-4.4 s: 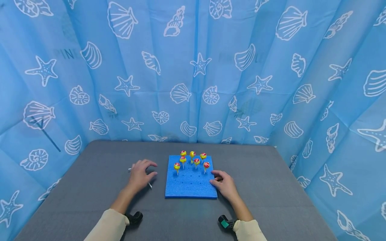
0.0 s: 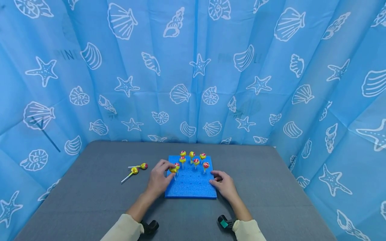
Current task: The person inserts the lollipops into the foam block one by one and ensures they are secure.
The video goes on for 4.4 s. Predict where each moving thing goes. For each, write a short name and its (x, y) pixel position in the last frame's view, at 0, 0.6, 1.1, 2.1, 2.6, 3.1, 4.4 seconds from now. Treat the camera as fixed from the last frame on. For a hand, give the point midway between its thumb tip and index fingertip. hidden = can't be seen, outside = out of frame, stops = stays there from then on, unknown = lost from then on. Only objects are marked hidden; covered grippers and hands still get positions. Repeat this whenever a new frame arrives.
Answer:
left hand: (180, 171) (180, 172) (180, 173) (173, 172) (165, 170) (157, 169) (153, 167)

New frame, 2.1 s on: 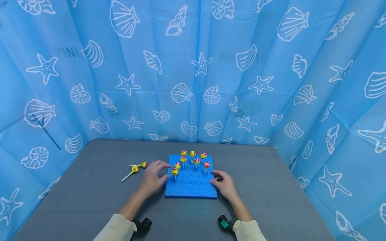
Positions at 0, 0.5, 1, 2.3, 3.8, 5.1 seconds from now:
yellow-wrapped lollipop: (144, 165) hidden hidden (146, 165) (168, 144) (190, 163)
left hand: (174, 171) (166, 169) (158, 168) (153, 166) (175, 144) (196, 163)

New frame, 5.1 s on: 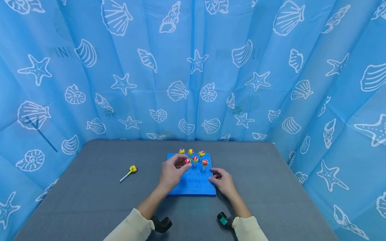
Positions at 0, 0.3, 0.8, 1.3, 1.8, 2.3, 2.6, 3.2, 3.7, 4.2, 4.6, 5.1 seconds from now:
yellow-wrapped lollipop: (187, 161) (188, 166) (190, 170) (190, 172) (190, 172) (189, 172) (189, 176) stops
left hand: (193, 161) (195, 166) (195, 170) (196, 171) (197, 173) (196, 172) (196, 172) (194, 175) (182, 175) (168, 173) (157, 172) (149, 171)

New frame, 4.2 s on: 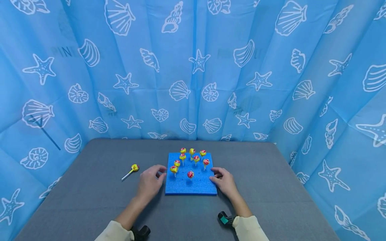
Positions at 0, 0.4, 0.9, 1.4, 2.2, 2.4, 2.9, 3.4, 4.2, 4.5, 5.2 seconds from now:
yellow-wrapped lollipop: (134, 168) (134, 168) (134, 168) (134, 168) (136, 168) (136, 167) (136, 167) (140, 161) (151, 150) (159, 148) (179, 151)
left hand: (170, 172) (159, 171) (151, 170) (146, 168) (143, 168) (143, 168) (143, 167) (147, 161) (159, 150) (166, 148) (185, 151)

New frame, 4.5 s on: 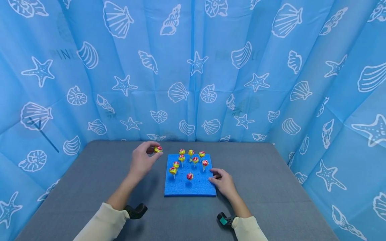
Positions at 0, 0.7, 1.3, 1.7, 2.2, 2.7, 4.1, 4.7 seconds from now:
yellow-wrapped lollipop: (158, 149) (178, 152) (195, 162) (197, 168) (199, 169) (200, 171) stops
left hand: (165, 150) (183, 152) (200, 162) (204, 167) (205, 169) (206, 171) stops

